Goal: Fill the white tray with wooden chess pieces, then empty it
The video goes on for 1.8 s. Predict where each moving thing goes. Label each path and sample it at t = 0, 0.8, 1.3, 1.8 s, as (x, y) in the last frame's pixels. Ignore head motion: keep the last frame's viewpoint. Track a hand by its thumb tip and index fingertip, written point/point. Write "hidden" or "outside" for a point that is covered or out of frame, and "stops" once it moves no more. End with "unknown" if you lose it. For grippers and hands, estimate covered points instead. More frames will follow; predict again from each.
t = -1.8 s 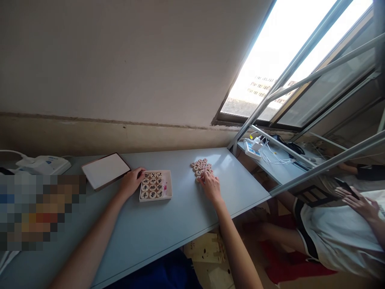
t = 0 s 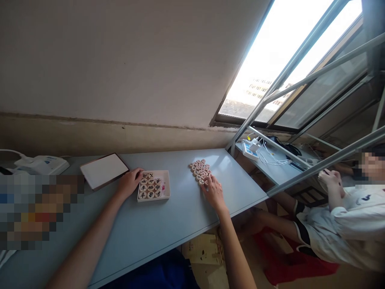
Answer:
right hand: (203, 184)/(204, 181) (167, 183)/(162, 179) (160, 181)/(159, 174) (156, 183)/(157, 175)

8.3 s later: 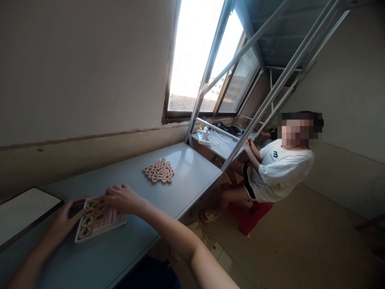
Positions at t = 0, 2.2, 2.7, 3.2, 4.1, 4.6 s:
round wooden chess piece: (101, 208) (101, 208) (101, 208) (101, 208) (133, 173) hidden
round wooden chess piece: (102, 201) (160, 175) hidden hidden hidden hidden
right hand: (106, 204)/(102, 199) (160, 184)/(155, 183) (159, 185)/(154, 187) (147, 185)/(142, 187) (135, 176)/(130, 174) (146, 173)/(141, 173)

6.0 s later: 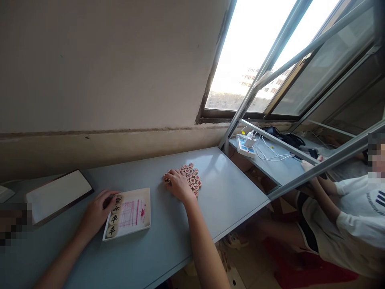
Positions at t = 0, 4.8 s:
right hand: (167, 183)/(165, 180) (143, 197)/(140, 193)

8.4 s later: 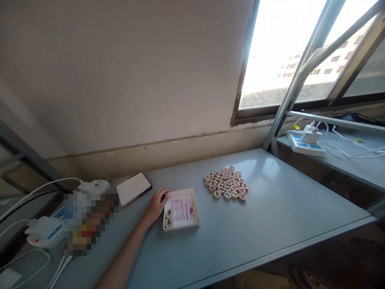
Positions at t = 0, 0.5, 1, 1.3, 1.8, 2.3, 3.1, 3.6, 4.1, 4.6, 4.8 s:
round wooden chess piece: (169, 214) (169, 214) (169, 214) hidden hidden hidden (179, 213) stops
left hand: (169, 195)/(173, 196) (169, 194)/(171, 195) (170, 195)/(170, 195) (170, 195)/(170, 195) (170, 195)/(170, 195) (157, 194)/(160, 190) (95, 210)/(102, 202) (91, 219)/(98, 206) (88, 229)/(94, 213) (88, 229)/(95, 211) (79, 226)/(87, 211)

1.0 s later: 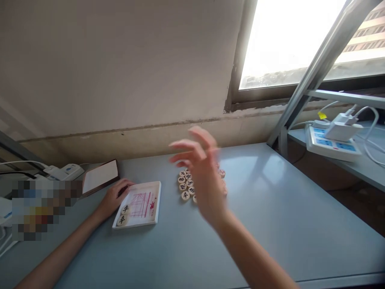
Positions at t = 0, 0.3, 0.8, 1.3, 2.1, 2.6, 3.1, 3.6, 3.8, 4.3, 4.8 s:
round wooden chess piece: (126, 210) hidden hidden hidden (138, 208) (140, 208) (142, 209) (140, 209) (143, 209) (139, 194) (172, 196)
left hand: (131, 187)/(135, 187) (131, 187)/(135, 186) (131, 187)/(134, 187) (115, 184)/(122, 180) (48, 193)/(65, 186) (43, 202)/(57, 189) (40, 211)/(52, 196) (39, 211)/(51, 195) (25, 209)/(40, 194) (90, 194)/(101, 184) (110, 188)/(120, 179)
right hand: (182, 156)/(174, 141) (125, 224)/(117, 224) (137, 217)/(126, 214) (134, 214)/(124, 211) (136, 209)/(131, 209) unknown

